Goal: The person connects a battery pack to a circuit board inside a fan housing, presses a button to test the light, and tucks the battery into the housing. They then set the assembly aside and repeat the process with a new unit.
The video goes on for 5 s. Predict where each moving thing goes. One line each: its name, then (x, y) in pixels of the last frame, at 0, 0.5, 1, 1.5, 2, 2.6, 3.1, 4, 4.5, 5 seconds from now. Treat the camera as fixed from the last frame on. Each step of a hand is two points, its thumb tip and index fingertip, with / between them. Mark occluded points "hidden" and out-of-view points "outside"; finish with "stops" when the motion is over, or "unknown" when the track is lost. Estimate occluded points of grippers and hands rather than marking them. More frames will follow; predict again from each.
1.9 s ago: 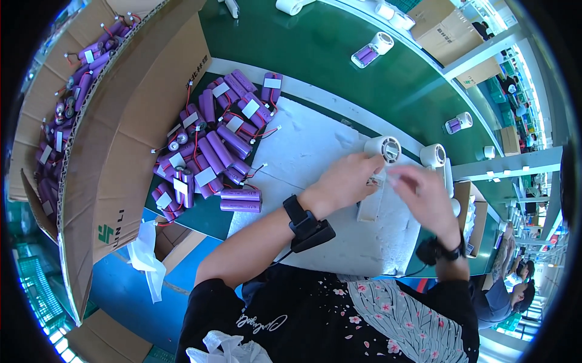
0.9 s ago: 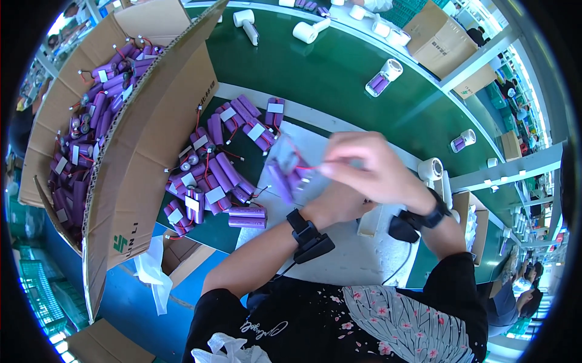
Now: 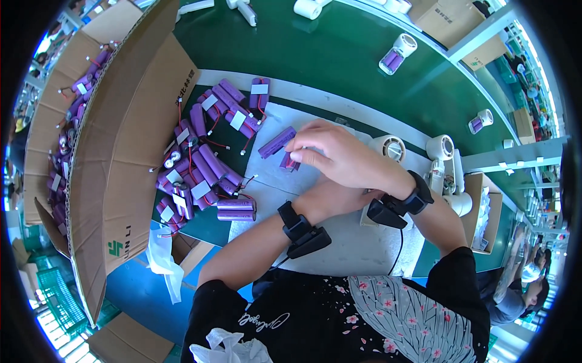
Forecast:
white handheld fan housing: (387, 159) (392, 154) (382, 173) stops
purple battery pack with wires: (291, 161) (317, 158) (416, 200) (400, 206) (392, 206) (390, 208) (392, 212) (395, 210) stops
purple battery pack with wires: (276, 142) (289, 144) stops
small green circuit board: hidden hidden hidden (361, 192) (365, 192) (370, 184) (360, 192) (359, 190) (359, 189) (362, 185)
left hand: (380, 192)/(385, 169) (374, 194)/(378, 179) (367, 204)/(370, 190) (360, 202)/(366, 188) (363, 202)/(373, 188) (354, 197)/(369, 194) (360, 202)/(368, 192) (365, 196)/(365, 192) (359, 198)/(368, 185) (357, 196)/(368, 180)
right hand: (296, 156)/(293, 153) (306, 107)/(306, 124) (404, 168)/(407, 169) (379, 203)/(393, 203) (371, 203)/(384, 204) (370, 206)/(381, 205) (368, 209)/(373, 200) (375, 200)/(373, 193) (373, 203)/(371, 195) (372, 203)/(371, 197)

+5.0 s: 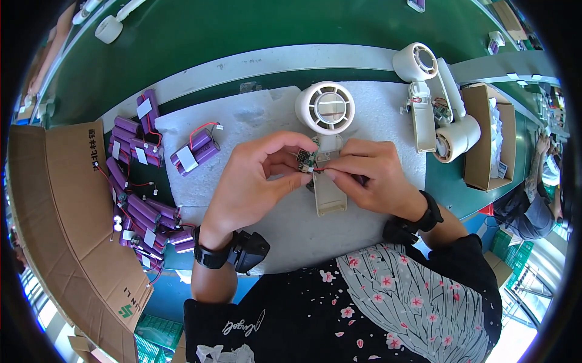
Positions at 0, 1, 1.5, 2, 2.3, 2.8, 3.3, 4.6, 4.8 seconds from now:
white handheld fan housing: (327, 136) (327, 136) (327, 136) (329, 133) (330, 134) (330, 134) (329, 135) (326, 131) (315, 127)
purple battery pack with wires: (360, 179) (364, 168) (360, 164) (363, 166) (364, 165) (371, 165) (369, 172) (371, 181) (369, 171)
small green circuit board: (307, 160) (324, 158) (333, 155) (335, 154) (336, 154) (334, 159) (333, 158) (331, 155) (320, 148)
left hand: (306, 176)/(313, 150) (305, 173)/(326, 147) (310, 170)/(321, 148) (310, 166)/(320, 150) (310, 166)/(320, 152) (320, 175)/(326, 148) (318, 167)/(322, 147) (312, 168)/(338, 147) (305, 164)/(326, 141)
right hand: (332, 174)/(327, 169) (336, 171)/(334, 152) (329, 168)/(335, 140) (333, 167)/(330, 140) (335, 165)/(332, 140) (347, 164)/(343, 149) (348, 163)/(344, 151) (358, 200)/(340, 138) (360, 188)/(343, 135)

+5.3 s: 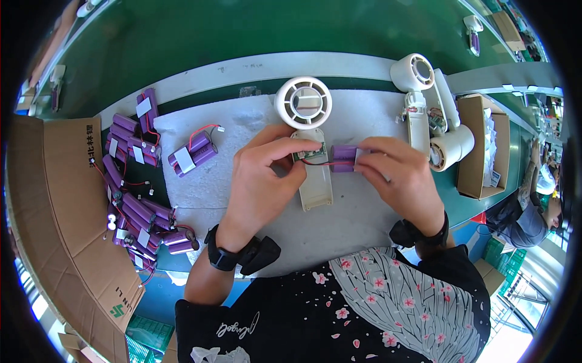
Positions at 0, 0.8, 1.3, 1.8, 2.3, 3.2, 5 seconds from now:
purple battery pack with wires: (351, 159) (350, 160) (351, 160) (356, 159) (356, 159) (356, 159) (351, 204)
white handheld fan housing: hidden outside outside outside outside outside (389, 99)
left hand: (298, 165)/(315, 144) (297, 162)/(312, 141) (299, 158)/(316, 138) (302, 160)/(319, 140) (306, 157)/(322, 139) (308, 157)/(326, 138) (306, 171)/(316, 146)
right hand: (366, 165)/(366, 155) (359, 171)/(362, 167) (358, 165)/(363, 161) (501, 151)/(502, 142) outside outside (360, 223)/(328, 157)

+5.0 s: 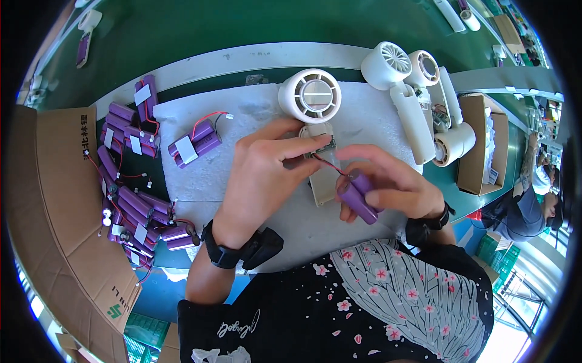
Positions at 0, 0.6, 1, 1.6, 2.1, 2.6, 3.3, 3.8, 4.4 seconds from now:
purple battery pack with wires: (358, 196) (365, 192) (334, 193) (329, 183) (328, 180) (326, 179) stops
left hand: (312, 163)/(324, 137) (315, 163)/(325, 140) (313, 163)/(326, 140) (306, 164)/(325, 140) (311, 161)/(327, 139) (316, 172)/(328, 138) (317, 182)/(325, 136) (317, 176)/(326, 138) (317, 176)/(327, 136)
right hand: (369, 215)/(336, 148) (375, 231)/(350, 153) (345, 222)/(328, 167) (342, 210)/(333, 178) (338, 208)/(337, 188) (339, 206)/(353, 196) (336, 199)/(349, 184) (335, 202)/(351, 189) (338, 201)/(355, 188)

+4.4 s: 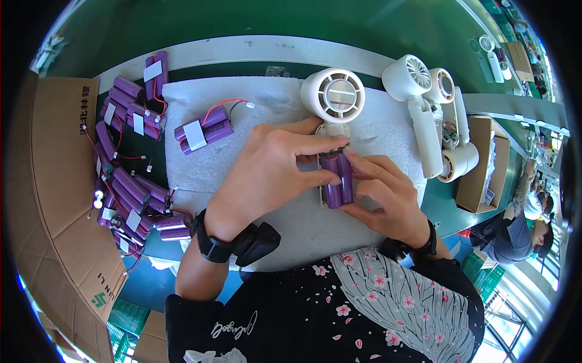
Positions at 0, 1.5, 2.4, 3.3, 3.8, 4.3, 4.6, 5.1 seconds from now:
white handheld fan housing: (334, 123) (337, 121) (411, 18) (411, 18) (411, 18) (411, 18) (411, 18) hidden
purple battery pack with wires: (336, 180) (337, 178) outside outside outside hidden hidden hidden
purple battery pack with wires: (204, 130) (204, 130) (189, 132) (342, 206) (386, 181) (359, 190) (352, 190) (353, 190)
white handheld fan housing: (416, 104) (416, 104) (411, 97) (362, 138) stops
small green circuit board: hidden hidden hidden (334, 164) (319, 160) (326, 171) (323, 169) (337, 147)
left hand: (328, 178)/(343, 138) (331, 171)/(346, 134) (260, 106)/(253, 90) (303, 170)/(325, 149) (320, 178)/(330, 157) (317, 180)/(331, 165) (314, 178)/(334, 165) (322, 182)/(340, 170)
right hand: (343, 205)/(363, 193) (338, 202)/(336, 158) (407, 135)/(420, 97) (341, 199)/(365, 157) (357, 175)/(376, 170) (342, 181)/(355, 176) (341, 180)/(350, 175) (341, 180)/(350, 175)

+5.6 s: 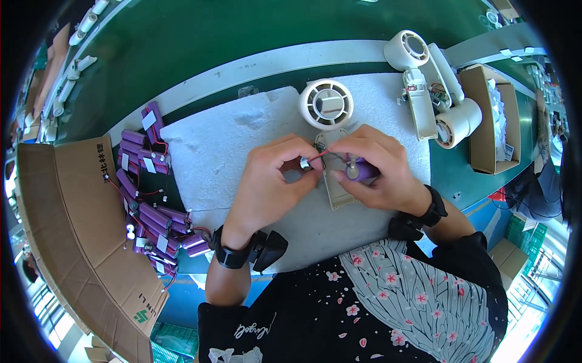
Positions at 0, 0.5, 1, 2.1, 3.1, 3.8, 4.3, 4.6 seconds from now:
small green circuit board: (319, 146) (316, 144) (314, 145) (311, 147) (307, 158) (309, 156) (315, 160) (320, 159)
left hand: (314, 175)/(318, 164) (320, 166)/(319, 161) (316, 165)/(320, 157) (319, 167)/(318, 153) (306, 176)/(315, 147) (309, 179)/(309, 143) (307, 176)/(319, 152) (307, 177)/(323, 148)
right hand: (334, 176)/(332, 150) (341, 170)/(335, 146) (341, 168)/(349, 167) (336, 166)/(337, 159) (335, 174)/(329, 165) (334, 178)/(331, 171) (334, 178)/(333, 172) (335, 177)/(333, 164)

